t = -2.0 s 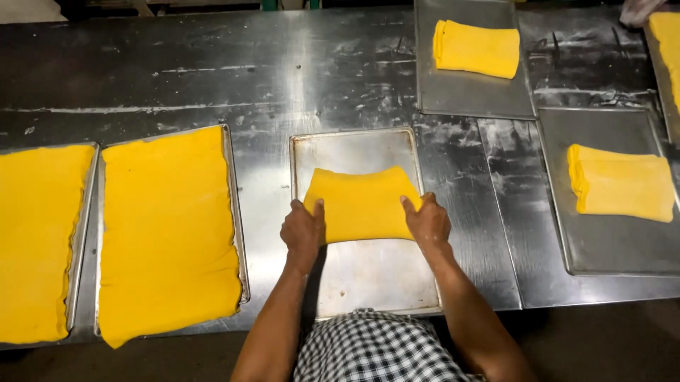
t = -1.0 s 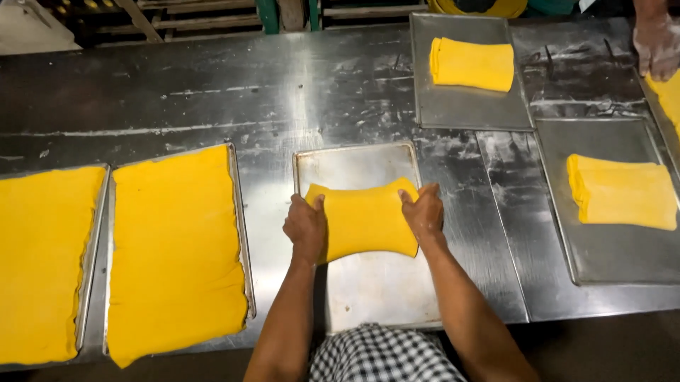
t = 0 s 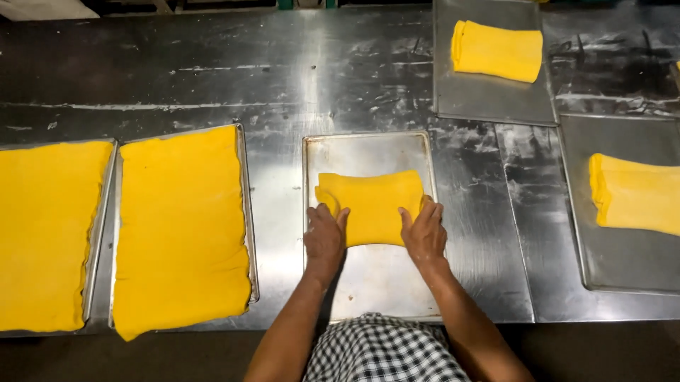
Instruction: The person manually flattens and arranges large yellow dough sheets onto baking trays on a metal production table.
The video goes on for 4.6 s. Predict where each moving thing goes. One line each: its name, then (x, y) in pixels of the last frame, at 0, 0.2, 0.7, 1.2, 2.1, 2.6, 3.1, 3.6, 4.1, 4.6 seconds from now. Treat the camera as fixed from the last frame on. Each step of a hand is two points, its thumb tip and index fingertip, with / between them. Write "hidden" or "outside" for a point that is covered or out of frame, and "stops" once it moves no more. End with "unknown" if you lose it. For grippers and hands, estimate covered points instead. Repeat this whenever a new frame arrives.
yellow dough sheet: (371, 209) (373, 210) (379, 221) (379, 220) (376, 224) (375, 229) (378, 234) (375, 238) (375, 249) (372, 236)
left hand: (347, 213)/(324, 212) (345, 219)/(310, 205) (360, 262)/(343, 207) (371, 198)/(351, 186) (348, 275)/(363, 258) (354, 274)/(324, 266) (349, 285)/(330, 275) (354, 247)/(322, 256) (338, 242)/(335, 238) (342, 163)/(337, 169)
right hand: (400, 213)/(427, 200) (405, 218)/(429, 204) (416, 253)/(426, 207) (389, 208)/(401, 182) (424, 267)/(413, 255) (417, 263)/(435, 253) (423, 283)/(444, 270) (414, 236)/(426, 262) (412, 249)/(409, 233) (396, 168)/(397, 165)

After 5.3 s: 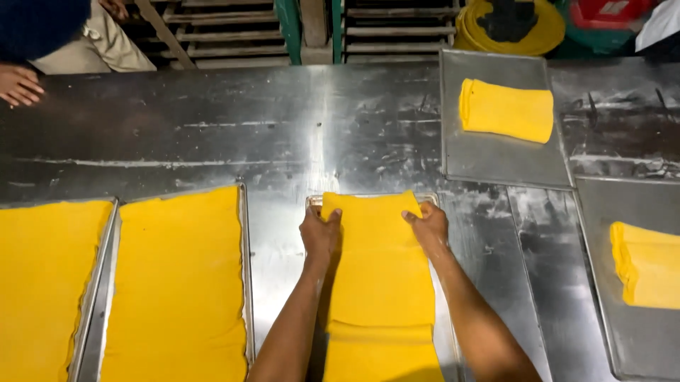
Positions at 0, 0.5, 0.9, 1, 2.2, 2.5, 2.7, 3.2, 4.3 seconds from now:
left hand: (337, 207)/(326, 207) (343, 199)/(321, 212) (325, 201)/(312, 207) (325, 201)/(311, 207) (347, 247)/(321, 253) (355, 242)/(340, 248) (351, 256)/(330, 258) (346, 273)/(331, 275) (340, 216)/(314, 225)
right hand: (404, 212)/(408, 212) (385, 198)/(406, 201) (409, 197)/(427, 199) (407, 198)/(427, 199) (403, 243)/(424, 250) (407, 244)/(424, 239) (410, 250)/(430, 251) (415, 266)/(432, 263) (398, 209)/(420, 212)

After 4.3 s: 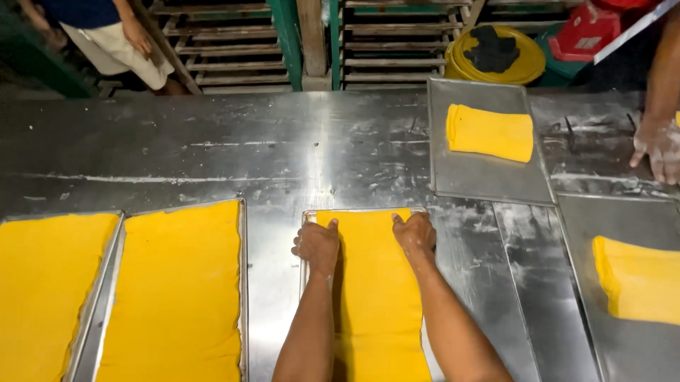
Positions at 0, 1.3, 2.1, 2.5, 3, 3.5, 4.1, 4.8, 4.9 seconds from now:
left hand: (336, 222)/(311, 231) (360, 221)/(351, 213) (327, 238)/(304, 253) (328, 236)/(319, 242) (327, 253)/(311, 263) (337, 267)/(327, 270) (320, 278)/(303, 281) (323, 275)/(304, 276) (325, 278)/(302, 280)
right hand: (393, 216)/(415, 219) (392, 218)/(396, 211) (411, 234)/(429, 239) (405, 233)/(419, 227) (414, 235)/(430, 241) (405, 265)/(420, 261) (425, 268)/(441, 273) (420, 256)/(430, 255) (425, 259)/(436, 260)

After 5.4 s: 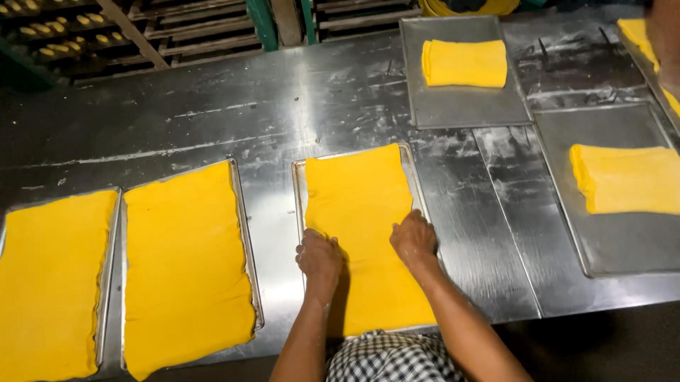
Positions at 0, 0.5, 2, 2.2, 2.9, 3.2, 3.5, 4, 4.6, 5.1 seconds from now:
left hand: (336, 241)/(318, 241) (335, 248)/(318, 275) (326, 273)/(311, 275) (325, 281)/(311, 276) (321, 235)/(304, 233) (323, 207)/(305, 208) (310, 197)/(301, 189) (311, 173)/(306, 171) (308, 177)/(297, 164) (298, 177)/(293, 168)
right hand: (393, 226)/(414, 220) (402, 231)/(420, 249) (418, 243)/(428, 241) (419, 244)/(424, 230) (326, 277)/(323, 243) (337, 232)/(350, 207) (329, 222)/(339, 197) (313, 208)/(313, 179) (312, 204)/(318, 173) (304, 213)/(304, 184)

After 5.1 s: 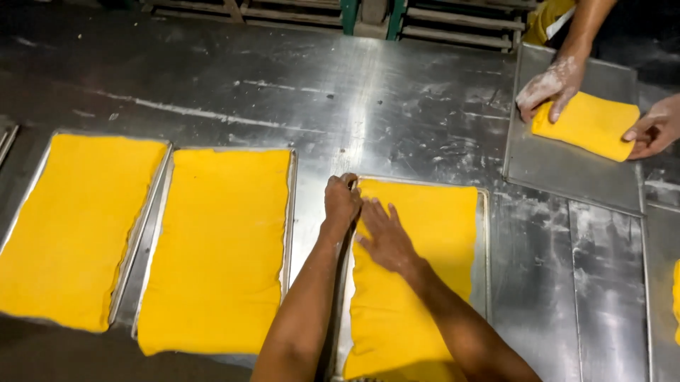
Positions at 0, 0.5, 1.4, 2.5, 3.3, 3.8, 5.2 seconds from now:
yellow dough sheet: (412, 278) (411, 265) (411, 265) (412, 275) (413, 272) (410, 275) (405, 265)
left hand: (358, 191)/(354, 180) (356, 254)/(344, 253) (357, 279)/(343, 269) (346, 302)/(339, 295) (360, 319)/(346, 307) (362, 345)/(344, 332) (353, 326)/(347, 324)
right hand: (358, 237)/(365, 204) (363, 248)/(375, 217) (355, 277)/(352, 252) (354, 311)/(354, 280) (367, 324)/(372, 294) (363, 336)/(357, 305) outside

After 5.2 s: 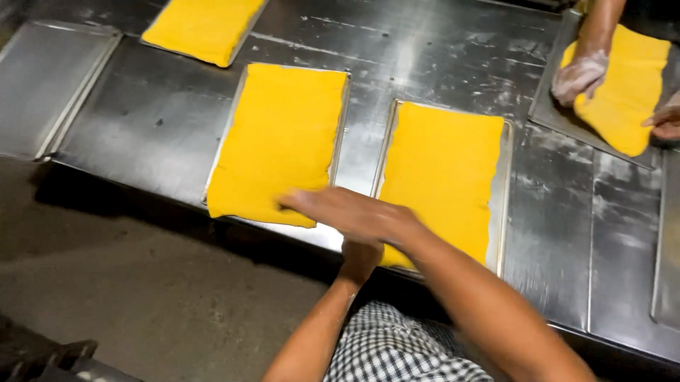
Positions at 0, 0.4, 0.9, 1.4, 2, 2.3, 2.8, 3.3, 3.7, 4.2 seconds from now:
yellow dough sheet: (439, 185) (437, 183) (440, 183) (443, 190) (448, 179) (449, 176) (457, 189) (449, 194) (447, 197) (440, 197)
left hand: (384, 229)/(379, 228) (377, 230)/(370, 220) (367, 228)/(369, 223) (380, 218)/(374, 216) (391, 243)/(379, 236) (378, 239)/(368, 229) (407, 272)/(395, 240) (471, 297)/(471, 255) (473, 282)/(468, 244) (472, 253)/(463, 218)
right hand: (296, 198)/(288, 203) (395, 245)/(409, 215) (374, 235)/(384, 207) (381, 231)/(383, 204) (413, 253)/(407, 227) (422, 261)/(413, 234) (454, 297)/(451, 261) (482, 268)/(498, 271) (483, 248)/(509, 261) (492, 246)/(508, 249)

